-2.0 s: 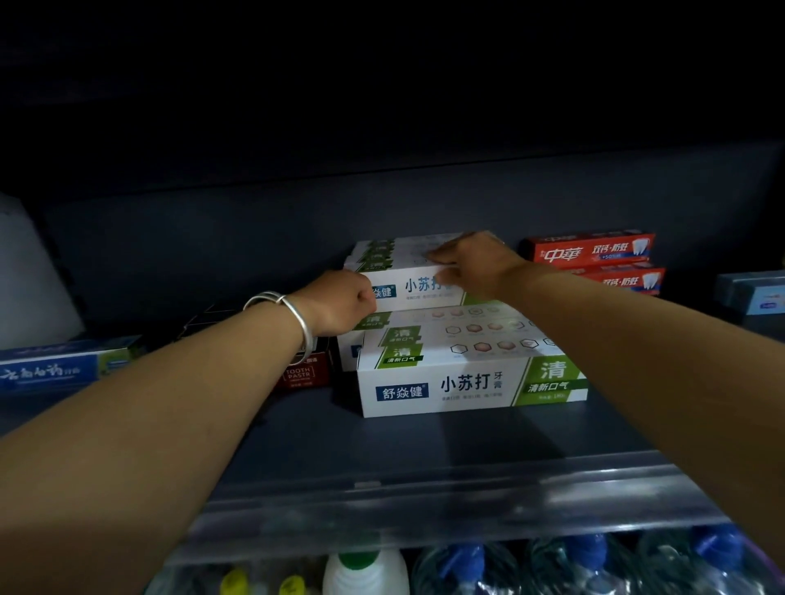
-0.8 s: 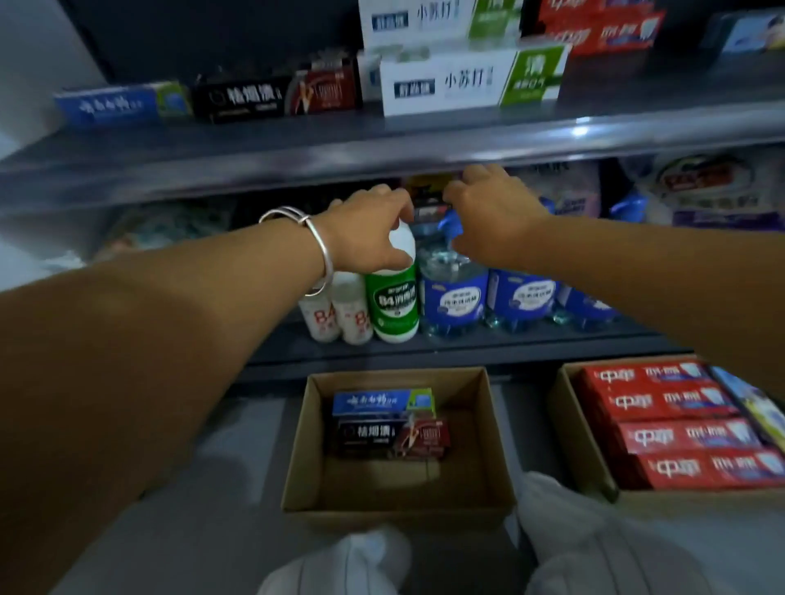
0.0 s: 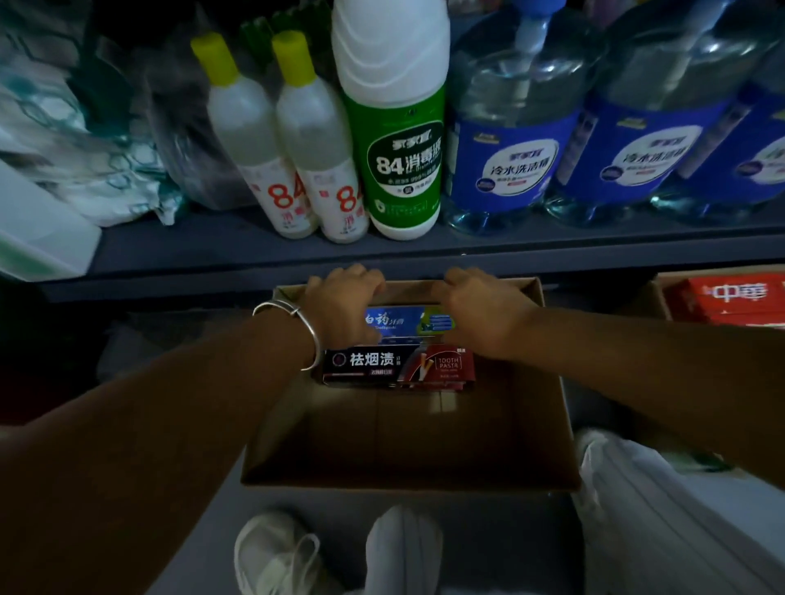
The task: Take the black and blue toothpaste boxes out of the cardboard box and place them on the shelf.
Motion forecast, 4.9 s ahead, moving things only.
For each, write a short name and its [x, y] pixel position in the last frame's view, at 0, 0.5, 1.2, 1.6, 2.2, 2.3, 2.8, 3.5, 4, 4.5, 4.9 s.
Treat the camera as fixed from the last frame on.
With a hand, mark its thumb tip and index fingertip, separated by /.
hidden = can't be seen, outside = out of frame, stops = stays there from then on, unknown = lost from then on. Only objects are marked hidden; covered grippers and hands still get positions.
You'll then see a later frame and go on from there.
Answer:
blue toothpaste box: [399, 321] [392, 325] [422, 346] [425, 380] [414, 353] [418, 348] [428, 370] [436, 380] [441, 353] [340, 173] hidden
black and red toothpaste box: [397, 364] [397, 364] [397, 364] [397, 364] [397, 364] [397, 364] [397, 364] [382, 369] [364, 335] hidden hidden
left hand: [384, 332]/[385, 287] [379, 329]/[386, 292] [369, 326]/[394, 297] [363, 363]/[377, 333] [365, 357]/[375, 327] [355, 347]/[368, 318] [365, 379]/[383, 341] [350, 379]/[374, 333] [323, 344]/[335, 291] [158, 209]/[171, 114] unknown
right hand: [438, 326]/[425, 287] [421, 335]/[418, 310] [467, 360]/[458, 329] [477, 368]/[450, 333] [469, 350]/[443, 312] [472, 349]/[446, 307] [481, 345]/[446, 313] [490, 339]/[447, 310] [512, 312]/[458, 264] [543, 111]/[424, 34] unknown

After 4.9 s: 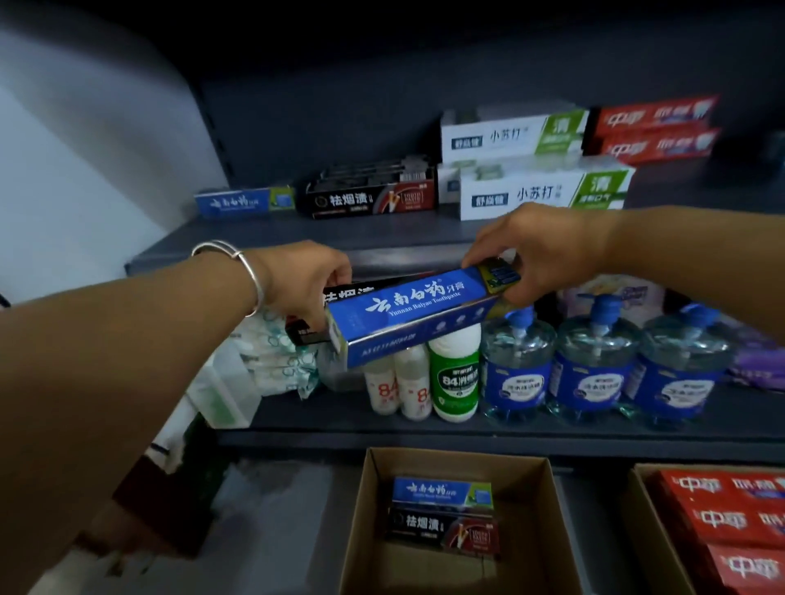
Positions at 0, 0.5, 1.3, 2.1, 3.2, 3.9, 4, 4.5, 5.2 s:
blue toothpaste box: [423, 310] [393, 206] [393, 140] [386, 126] [372, 144] [348, 149] [338, 151] [247, 161] [237, 205]
black and red toothpaste box: [362, 292] [279, 223] [331, 169] [353, 169] [360, 195] stops
left hand: [334, 332]/[345, 291] [298, 241]/[309, 206] [296, 206]/[308, 175] [325, 212]/[334, 181] [336, 222]/[308, 193] [333, 220]/[313, 198] [327, 221]/[308, 202] [241, 207]/[233, 199] [230, 220]/[233, 223]
right hand: [497, 303]/[456, 270] [462, 206]/[430, 175] [444, 141]/[425, 112] [423, 142]/[420, 113] [408, 158]/[406, 130] [387, 160]/[385, 133] [376, 161]/[376, 135] [288, 171]/[290, 149] [279, 215]/[266, 181]

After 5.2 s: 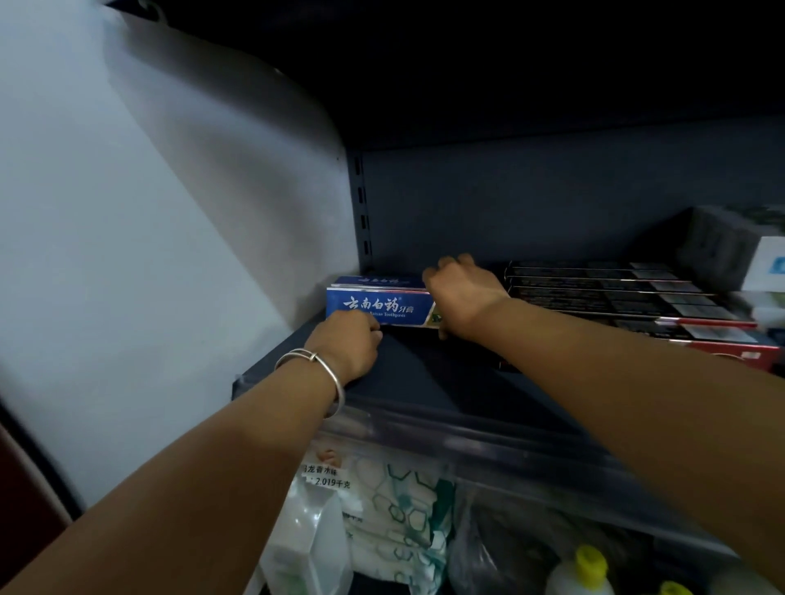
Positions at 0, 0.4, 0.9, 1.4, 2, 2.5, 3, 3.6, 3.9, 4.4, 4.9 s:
left hand: [377, 327]/[376, 327] [375, 323]/[371, 327] [380, 322]/[371, 324] [394, 326]/[385, 329] [610, 554]/[557, 456] outside outside outside outside outside outside
right hand: [446, 329]/[433, 278] [447, 306]/[436, 283] [446, 300]/[436, 284] [459, 303]/[448, 292] [701, 577]/[669, 471] outside outside outside outside outside outside

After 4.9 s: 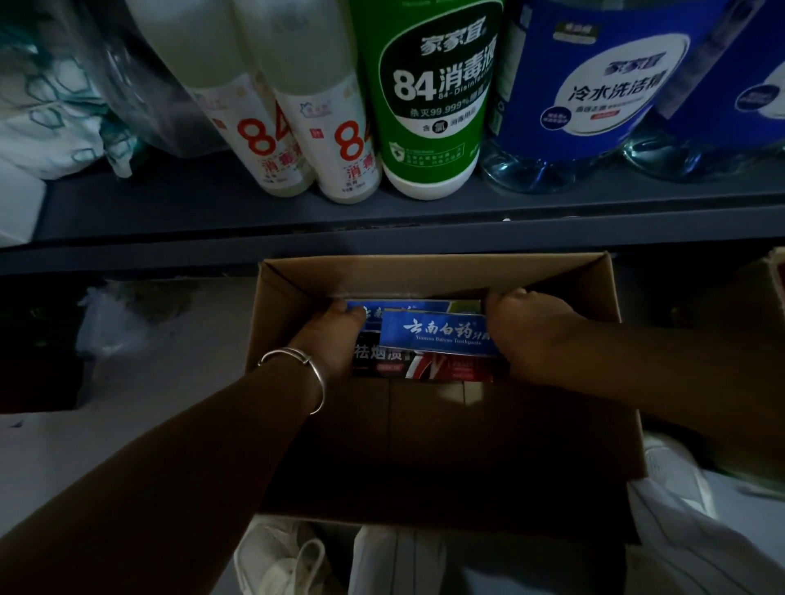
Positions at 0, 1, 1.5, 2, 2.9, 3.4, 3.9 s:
blue toothpaste box: [449, 332] [443, 312] [450, 276] hidden hidden hidden hidden
black and red toothpaste box: [415, 363] [411, 365] [405, 360] [332, 285] hidden hidden hidden
left hand: [356, 352]/[363, 315] [361, 347]/[373, 322] [303, 336]/[342, 280] [67, 219]/[147, 131] unknown
right hand: [492, 363]/[489, 307] [493, 350]/[484, 300] [532, 330]/[508, 263] unknown

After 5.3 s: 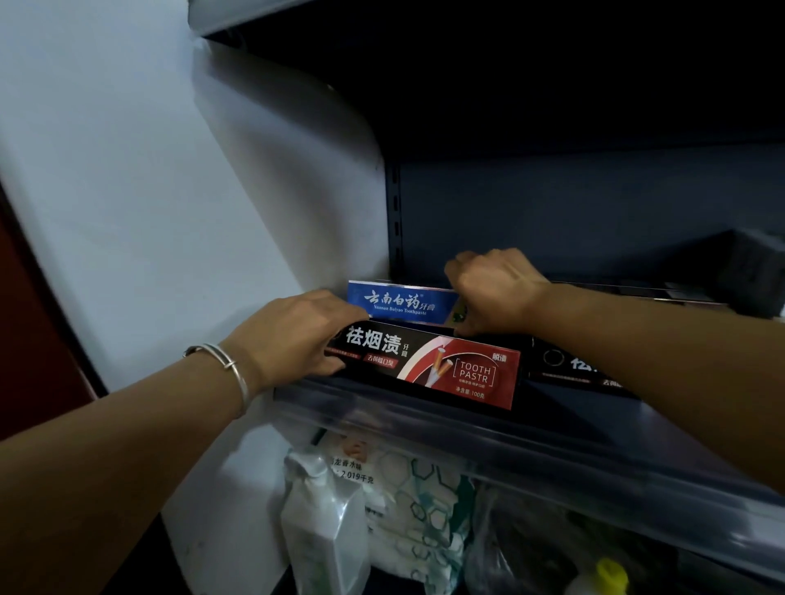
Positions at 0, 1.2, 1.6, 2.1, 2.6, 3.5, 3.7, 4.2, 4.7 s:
blue toothpaste box: [411, 304] [419, 320] [410, 317] stops
black and red toothpaste box: [420, 362] [437, 360] [485, 353] [672, 403] [705, 420] [689, 413] stops
left hand: [335, 374]/[364, 324] [365, 360]/[386, 315] [400, 352]/[421, 306] [535, 383]/[557, 322] [584, 404]/[602, 343] [662, 452]/[652, 412] [709, 509]/[688, 448] outside outside
right hand: [448, 321]/[449, 274] [454, 330]/[464, 308] [478, 309]/[488, 316] [672, 374]/[662, 373] [699, 397]/[687, 376] [664, 387]/[656, 353] [714, 441]/[685, 382] outside outside

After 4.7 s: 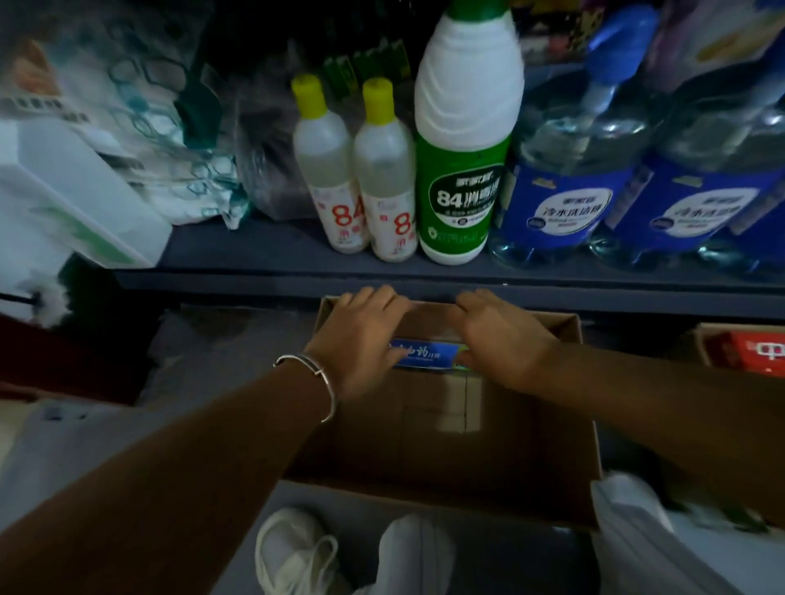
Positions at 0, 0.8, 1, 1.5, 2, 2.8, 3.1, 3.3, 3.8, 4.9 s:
blue toothpaste box: [423, 355] [415, 359] [415, 360] [412, 345] [354, 276] outside outside outside outside outside
left hand: [411, 348]/[414, 305] [397, 373]/[403, 332] [397, 375]/[403, 332] [397, 352]/[398, 311] [277, 318]/[274, 270] outside outside outside outside outside
right hand: [450, 346]/[440, 312] [451, 371]/[450, 348] [452, 381]/[449, 351] [442, 364]/[438, 335] [412, 295]/[409, 266] outside outside outside outside outside

